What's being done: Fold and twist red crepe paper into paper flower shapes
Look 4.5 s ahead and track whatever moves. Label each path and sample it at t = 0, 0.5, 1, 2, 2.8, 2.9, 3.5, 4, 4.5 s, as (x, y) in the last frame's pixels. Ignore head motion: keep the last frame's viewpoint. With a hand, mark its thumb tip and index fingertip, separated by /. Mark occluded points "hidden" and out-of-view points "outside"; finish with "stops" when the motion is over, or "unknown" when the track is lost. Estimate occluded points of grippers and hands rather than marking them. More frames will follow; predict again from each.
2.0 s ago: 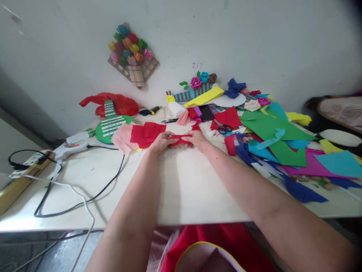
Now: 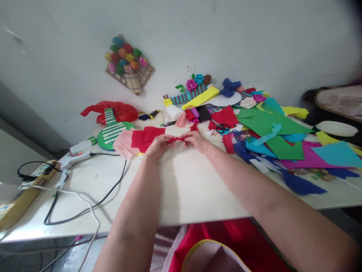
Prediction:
left hand: (170, 139)/(173, 137) (175, 140)/(174, 138) (178, 141)/(177, 139) (177, 141)/(175, 139) (177, 140)/(175, 137) (178, 141)/(176, 138) (170, 137)/(172, 135) (172, 140)/(172, 138) (175, 140)/(173, 138)
right hand: (183, 140)/(180, 138) (184, 141)/(180, 140) (181, 136)/(182, 139) (184, 137)/(184, 136) (188, 128)/(186, 134) (185, 130)/(185, 136) (182, 138)/(185, 140) stops

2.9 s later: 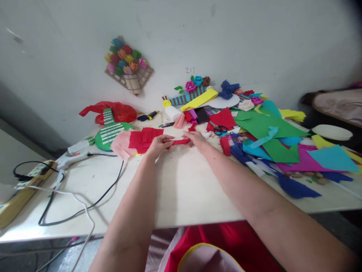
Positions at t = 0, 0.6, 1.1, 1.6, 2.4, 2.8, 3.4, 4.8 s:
left hand: (176, 142)/(174, 139) (168, 139)/(169, 137) (170, 142)/(170, 140) (173, 142)/(170, 140) (178, 140)/(173, 143) (177, 139)/(174, 143) (175, 138)/(172, 143) (171, 132)/(169, 141)
right hand: (183, 132)/(183, 137) (180, 140)/(182, 142) (180, 140)/(183, 142) (180, 141)/(182, 143) (177, 139)/(178, 142) (178, 140)/(179, 144) (177, 137)/(180, 143) (174, 143)/(179, 145)

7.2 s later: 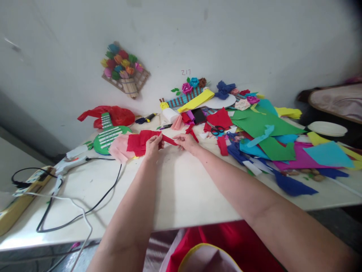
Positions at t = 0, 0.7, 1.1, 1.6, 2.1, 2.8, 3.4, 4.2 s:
folded red crepe paper strip: (169, 140) (182, 132) (183, 133) (184, 136) stops
red crepe paper sheet: (145, 137) (145, 137) (145, 137) (149, 136) (148, 137) (149, 137) (149, 137) (166, 136)
stack of red crepe paper: (136, 144) (136, 144) (136, 144) (136, 144) (136, 144) (136, 144) (134, 142) (162, 145)
left hand: (163, 134)/(161, 141) (147, 133)/(151, 136) (147, 142)/(147, 139) (152, 147)/(152, 142) (152, 145)/(152, 144) (152, 142)/(153, 143) (151, 145)/(151, 144) (160, 139)/(160, 140)
right hand: (174, 142)/(173, 140) (188, 136)/(184, 136) (187, 138)/(186, 136) (169, 155)/(166, 151) (169, 155)/(166, 151) (169, 155)/(166, 151) (169, 155)/(166, 151) (171, 151)/(164, 143)

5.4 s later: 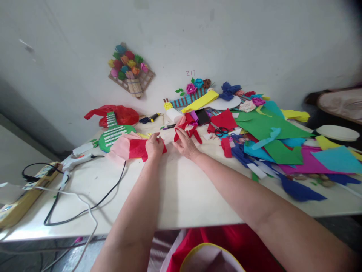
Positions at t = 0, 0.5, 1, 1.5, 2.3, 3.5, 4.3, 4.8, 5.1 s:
red crepe paper sheet: (179, 134) (176, 132) (170, 137) (172, 142) (175, 147) (177, 151) (177, 153) stops
left hand: (159, 139)/(160, 133) (174, 146)/(176, 137) (165, 139)/(166, 137) (165, 136)/(169, 135) (166, 139)/(167, 138) (172, 144)/(169, 143) (169, 142)/(169, 140) (169, 143)/(169, 141) (172, 144)/(170, 140)
right hand: (174, 142)/(173, 128) (174, 150)/(165, 136) (180, 136)/(184, 123) (179, 138)/(182, 141) (180, 138)/(186, 141) (179, 143)/(179, 141) (183, 142)/(178, 141) (181, 141)/(179, 141) (177, 144)/(176, 142)

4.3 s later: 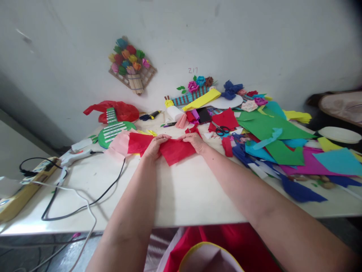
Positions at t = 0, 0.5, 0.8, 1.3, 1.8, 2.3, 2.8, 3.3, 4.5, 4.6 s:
left hand: (169, 140)/(169, 138) (169, 141)/(169, 139) (173, 141)/(171, 137) (173, 141)/(172, 138) (172, 138)/(170, 140) (172, 143)/(172, 134) (175, 145)/(176, 139) (174, 142)/(174, 139) (170, 135)/(169, 131) (170, 136)/(168, 128)

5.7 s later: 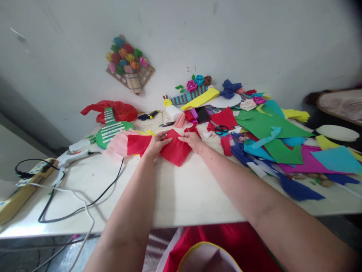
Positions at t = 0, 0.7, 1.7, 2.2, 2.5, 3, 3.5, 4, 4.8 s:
left hand: (172, 139)/(171, 131) (170, 141)/(170, 137) (174, 143)/(173, 137) (175, 143)/(172, 141) (176, 143)/(172, 142) (176, 142)/(172, 143) (174, 138)/(173, 144) (175, 141)/(171, 144) (173, 138)/(169, 141)

